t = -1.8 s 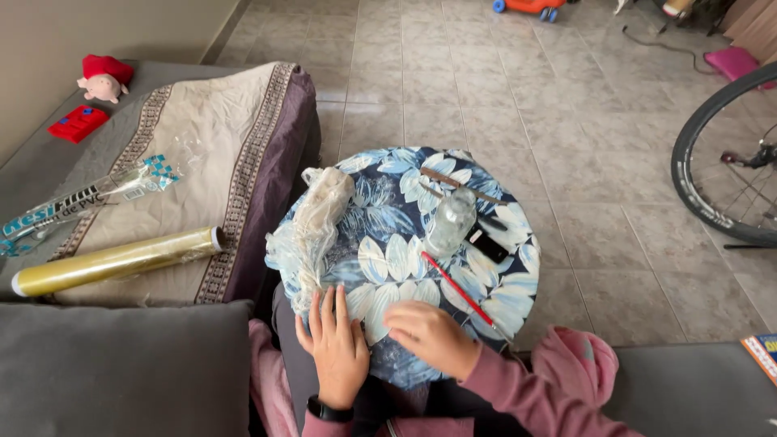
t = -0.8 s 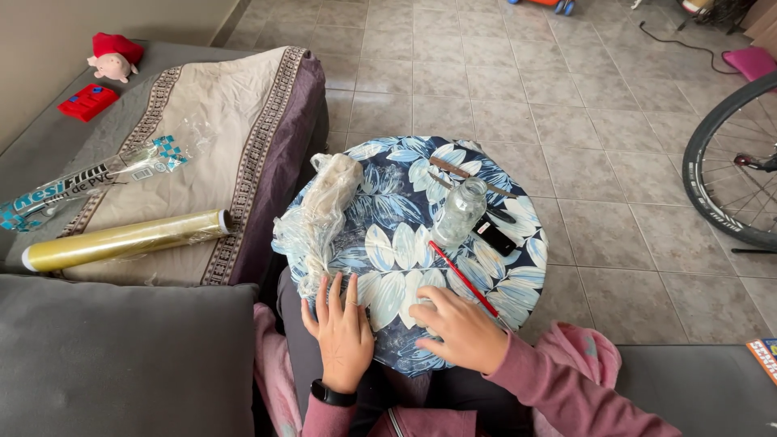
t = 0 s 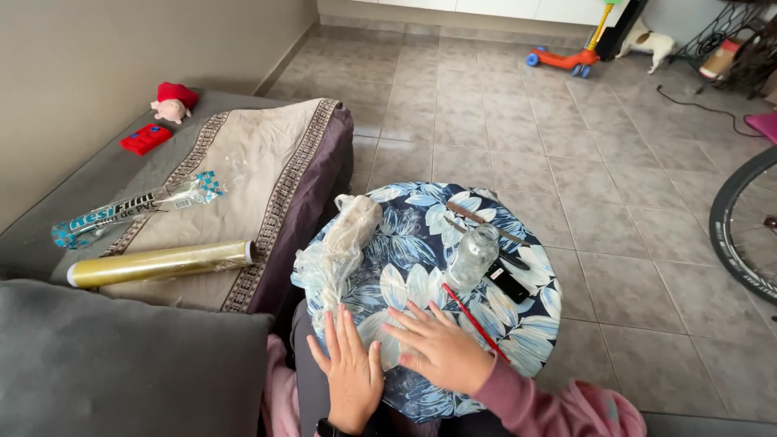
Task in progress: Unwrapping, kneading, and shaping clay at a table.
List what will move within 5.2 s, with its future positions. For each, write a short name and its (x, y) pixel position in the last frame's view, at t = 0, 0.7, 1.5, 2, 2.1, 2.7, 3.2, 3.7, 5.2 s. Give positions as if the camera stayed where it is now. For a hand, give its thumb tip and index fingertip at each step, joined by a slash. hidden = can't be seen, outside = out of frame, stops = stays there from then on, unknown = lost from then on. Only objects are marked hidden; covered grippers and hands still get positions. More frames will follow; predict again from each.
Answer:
beige lump of clay: (433, 368) (426, 378) hidden hidden hidden hidden (424, 383) hidden hidden
left hand: (377, 345)/(346, 314) (378, 346)/(365, 309) (379, 346)/(368, 308) (376, 346)/(371, 309) (377, 347)/(371, 310) (376, 346)/(365, 309) (375, 347)/(370, 312) stops
right hand: (397, 359)/(382, 326) (415, 390)/(401, 370) (411, 363)/(392, 332) (407, 369)/(411, 351) (413, 345)/(415, 338) (405, 361)/(393, 322) (407, 396)/(414, 371) (429, 335)/(428, 322) (418, 364)/(408, 334)

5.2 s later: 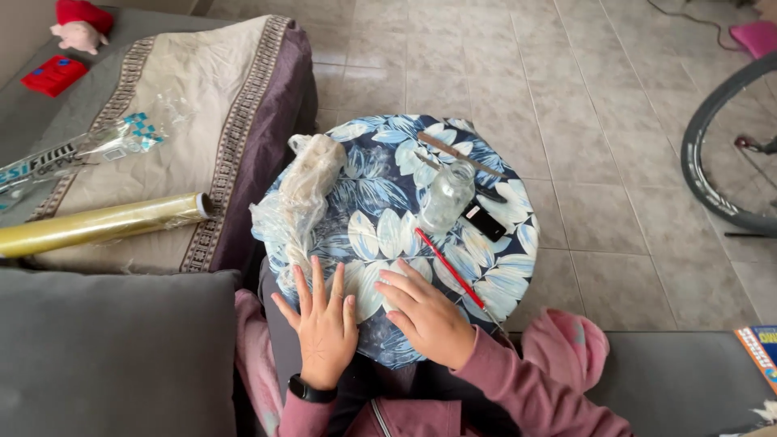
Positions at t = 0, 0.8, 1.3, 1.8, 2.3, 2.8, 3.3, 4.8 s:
beige lump of clay: hidden hidden (408, 264) (357, 302) (416, 321) (447, 280) (454, 271) (443, 295)
left hand: (352, 297)/(341, 264) (356, 294)/(350, 265) (355, 284)/(322, 243) (324, 267)/(356, 284) (434, 361)/(438, 281) (321, 325)/(362, 322) (291, 316)/(322, 274) (432, 354)/(353, 250)
right hand: (389, 314)/(376, 285) (392, 320)/(399, 321) (436, 233)/(405, 234) (453, 273)/(407, 267) (433, 267)/(407, 259) (479, 238)/(463, 261) (482, 227)/(477, 256) (475, 263)/(446, 285)

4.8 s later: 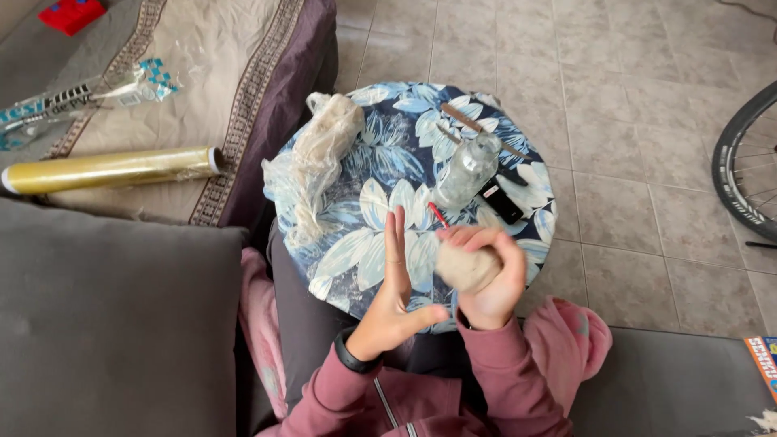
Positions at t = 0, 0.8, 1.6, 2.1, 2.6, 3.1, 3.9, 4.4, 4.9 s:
beige lump of clay: (467, 265) (461, 259) (456, 274) (398, 272) (398, 265) (404, 265) (398, 267) (409, 264) (383, 270)
left hand: (456, 316)/(386, 211) (301, 301)/(397, 212) (410, 367)/(417, 235) (275, 295)/(274, 232) (238, 286)/(267, 231) (255, 262)/(308, 227) (272, 266)/(322, 232) (297, 267)/(339, 245) (367, 242)/(399, 226)
right hand: (504, 237)/(472, 256) (500, 226)/(481, 231) (499, 249)/(474, 258) (403, 260)/(381, 242) (379, 278)/(382, 235) (394, 282)/(384, 249) (379, 276)/(383, 248) (398, 256)/(405, 261) (366, 274)/(356, 245)

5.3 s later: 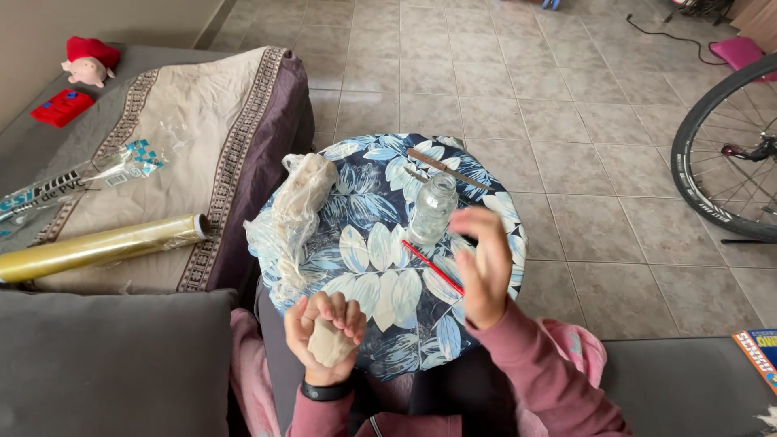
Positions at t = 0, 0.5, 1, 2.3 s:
beige lump of clay: (330, 341) (318, 339) (311, 341) (426, 314)
clear glass bottle: (432, 209) (435, 209) (424, 215) (367, 272)
left hand: (304, 300)/(326, 321) (288, 307)/(308, 316) (280, 311)/(301, 322) (389, 367)/(355, 309)
right hand: (457, 250)/(450, 223) (427, 234)/(458, 187) (415, 214)/(424, 193) (453, 266)/(435, 300)

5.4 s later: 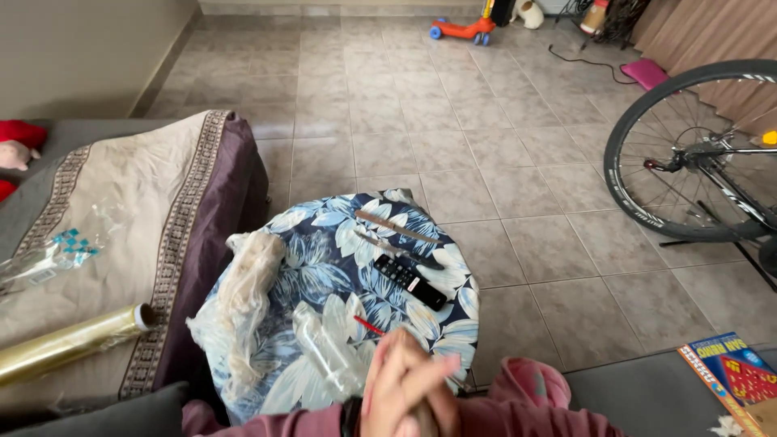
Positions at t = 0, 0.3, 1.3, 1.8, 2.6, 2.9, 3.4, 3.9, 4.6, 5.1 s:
beige lump of clay: (422, 420) outside outside outside outside outside (299, 389) (313, 410) (343, 379) (362, 362)
left hand: (417, 405)/(461, 360) (381, 407)/(412, 358) (378, 433)/(416, 388) outside/(425, 434) outside outside/(387, 418) (245, 316)/(287, 254) (247, 345)/(315, 282) (310, 368)/(294, 296) (367, 378)/(354, 365)
right hand: (406, 425)/(366, 404) (386, 361)/(345, 378) (358, 377)/(324, 376) (355, 429)/(319, 415) (347, 382)/(313, 370) (341, 371)/(308, 368) (339, 362)/(296, 328) (342, 392)/(328, 348) (355, 366)/(343, 346) (371, 367)/(376, 347)

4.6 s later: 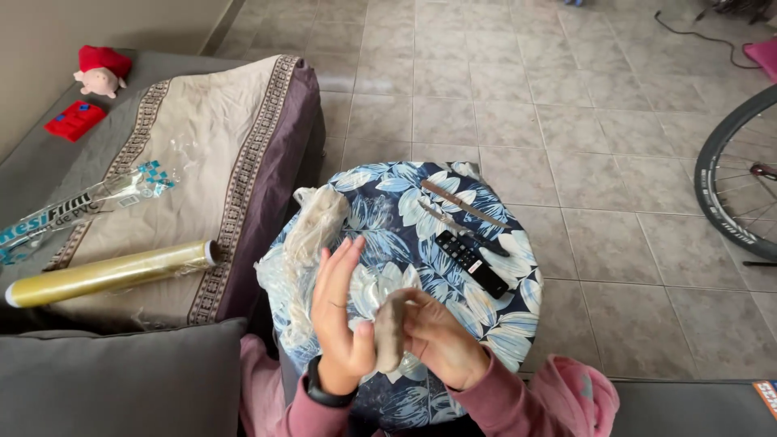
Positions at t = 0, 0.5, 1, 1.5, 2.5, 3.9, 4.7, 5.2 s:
beige lump of clay: (390, 331) (407, 319) (424, 329) (474, 337) (413, 348) (434, 350) (413, 324) (418, 316)
left hand: (371, 317)/(359, 248) (411, 335)/(400, 320) (433, 346)/(422, 324) (447, 369)/(428, 301) (412, 360)/(405, 377) (415, 384)/(436, 329) (400, 351)/(418, 361) (416, 351)/(423, 330)
right hand: (403, 321)/(393, 301) (414, 325)/(421, 308) (447, 307)/(422, 313) (505, 293)/(479, 325) (432, 338)/(447, 350) (450, 356)/(433, 337) (447, 384)/(427, 372) (432, 342)/(432, 361)

